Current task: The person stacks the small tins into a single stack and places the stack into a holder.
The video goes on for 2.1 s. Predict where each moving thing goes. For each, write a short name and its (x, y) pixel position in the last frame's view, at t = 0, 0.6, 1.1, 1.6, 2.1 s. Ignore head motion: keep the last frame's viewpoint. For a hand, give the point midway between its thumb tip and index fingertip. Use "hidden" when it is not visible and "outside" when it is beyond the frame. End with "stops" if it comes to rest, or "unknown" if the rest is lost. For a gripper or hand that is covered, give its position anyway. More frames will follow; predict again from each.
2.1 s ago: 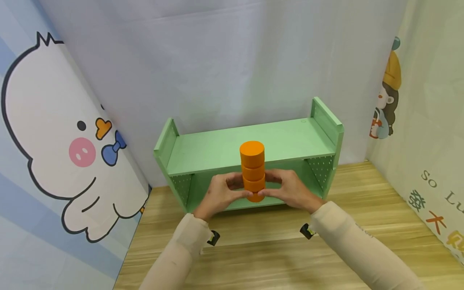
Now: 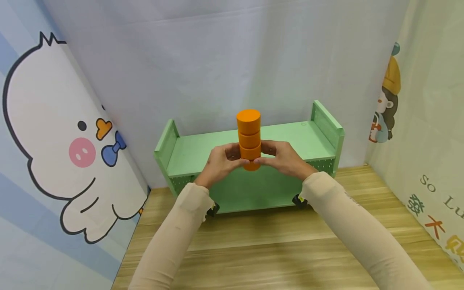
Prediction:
stack of small orange tins: (249, 139) (249, 139) (248, 135) (247, 132) (246, 130)
left hand: (245, 154) (245, 152) (244, 148) (243, 145) (242, 142)
right hand: (249, 152) (249, 150) (248, 146) stops

